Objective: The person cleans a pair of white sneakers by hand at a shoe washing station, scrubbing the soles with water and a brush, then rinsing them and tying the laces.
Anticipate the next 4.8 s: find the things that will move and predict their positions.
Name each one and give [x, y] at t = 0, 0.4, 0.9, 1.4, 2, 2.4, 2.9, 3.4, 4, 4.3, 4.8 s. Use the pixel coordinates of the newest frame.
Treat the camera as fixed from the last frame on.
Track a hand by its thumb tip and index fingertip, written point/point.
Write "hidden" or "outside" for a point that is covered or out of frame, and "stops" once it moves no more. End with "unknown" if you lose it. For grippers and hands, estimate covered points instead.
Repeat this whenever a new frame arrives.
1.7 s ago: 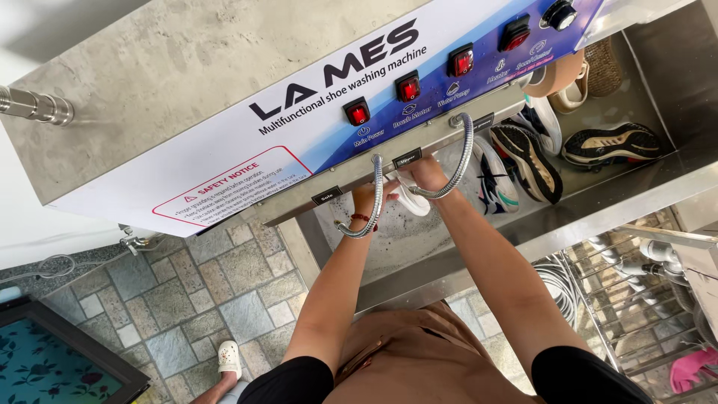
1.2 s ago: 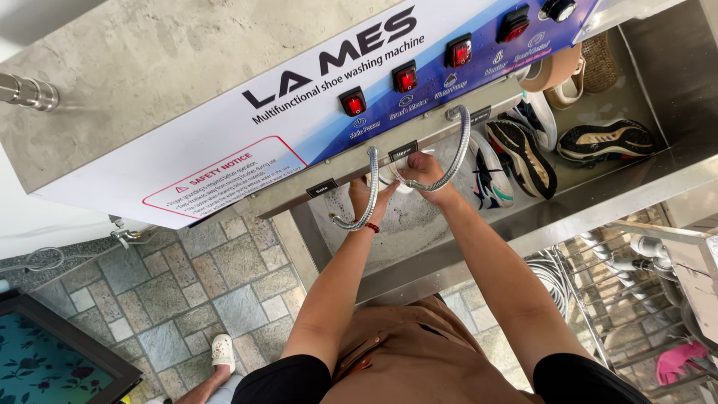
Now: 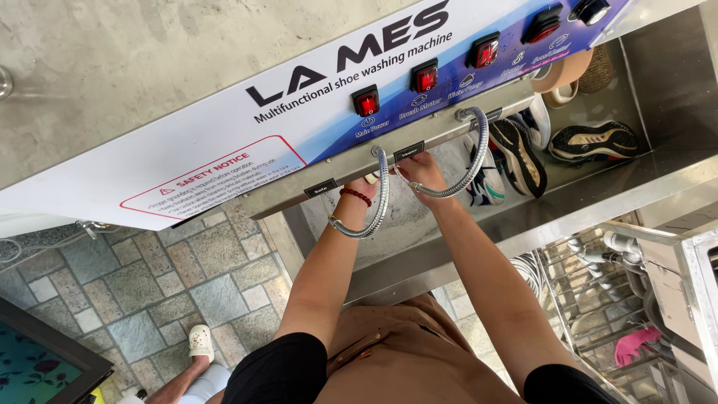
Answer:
white sneaker: [379, 173] [385, 168] [392, 170] [395, 175] [396, 167] [393, 170] [388, 187] [390, 207] [386, 178] [383, 169] [385, 196]
left hand: [352, 149]/[365, 144] [355, 152]/[364, 148] [358, 155]/[372, 149] [361, 167]/[376, 161] [359, 148]/[368, 144] [364, 151]/[371, 149] [359, 185]/[370, 168] [358, 185]/[379, 178] [347, 141]/[355, 133] [340, 132]/[351, 126] [346, 170]/[371, 163]
right hand: [397, 158]/[391, 154] [401, 152]/[394, 149] [410, 158]/[401, 152] [415, 175]/[407, 168] [408, 149]/[402, 146] [406, 154]/[399, 150] [408, 196]/[399, 185] [404, 245]/[411, 246] [394, 176]/[397, 170] [390, 160]/[390, 158] [400, 228]/[398, 218]

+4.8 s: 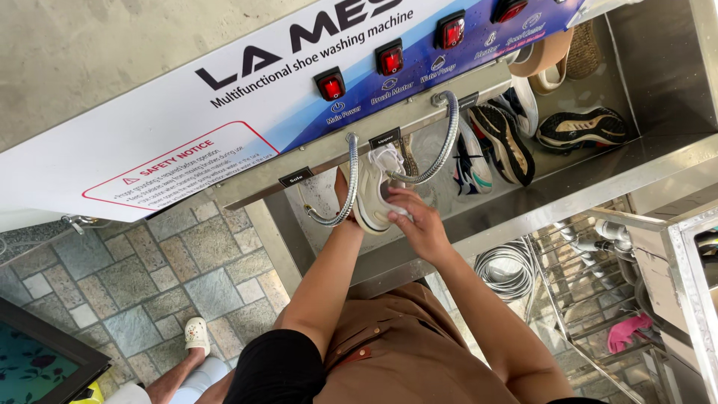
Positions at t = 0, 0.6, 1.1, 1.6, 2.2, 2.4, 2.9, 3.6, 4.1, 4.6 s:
white sneaker: [376, 185] [387, 202] [374, 176] [379, 166] [376, 163] [380, 163] [390, 183] [379, 186] [378, 171] [381, 170]
left hand: [339, 160]/[364, 152] [369, 191]/[379, 179] [334, 151]/[353, 144] [339, 140]/[354, 136] [337, 121]/[351, 117] [342, 136]/[349, 132] [348, 158]/[371, 150] [345, 149]/[366, 144] [336, 135]/[352, 132] [339, 142]/[354, 137]
right hand: [390, 215]/[388, 206] [409, 214]/[401, 219] [407, 163]/[381, 156] [403, 147]/[382, 127] [429, 115]/[389, 107] [439, 125]/[389, 116] [452, 172]/[397, 160] [446, 168]/[389, 163] [425, 135]/[384, 127] [422, 125]/[383, 117]

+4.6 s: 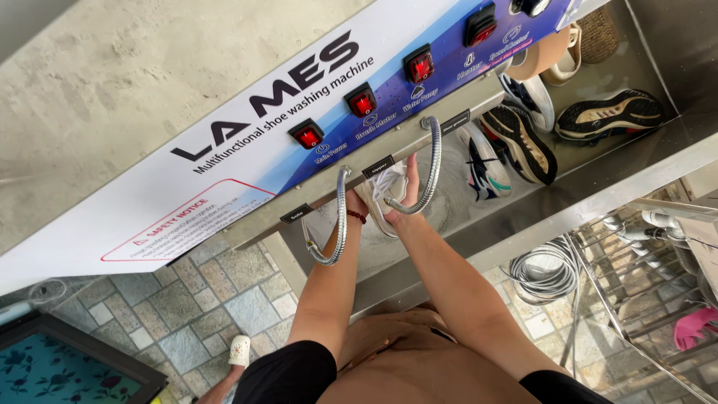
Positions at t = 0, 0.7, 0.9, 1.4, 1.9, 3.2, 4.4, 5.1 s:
white sneaker: [384, 193] [381, 191] [380, 191] [380, 196] [388, 206] [394, 181] [372, 202] [378, 194]
left hand: [343, 168]/[358, 160] [341, 163]/[356, 154] [339, 166]/[356, 159] [335, 160]/[354, 152] [346, 176]/[379, 164] [301, 183]/[318, 171] [347, 172]/[350, 167] [345, 173]/[360, 161]
right hand: [414, 151]/[376, 147] [410, 144]/[372, 142] [415, 158]/[373, 157] [407, 145]/[375, 140] [435, 180]/[392, 173] [346, 212]/[354, 203] [384, 144]/[378, 144] [396, 151]/[380, 144]

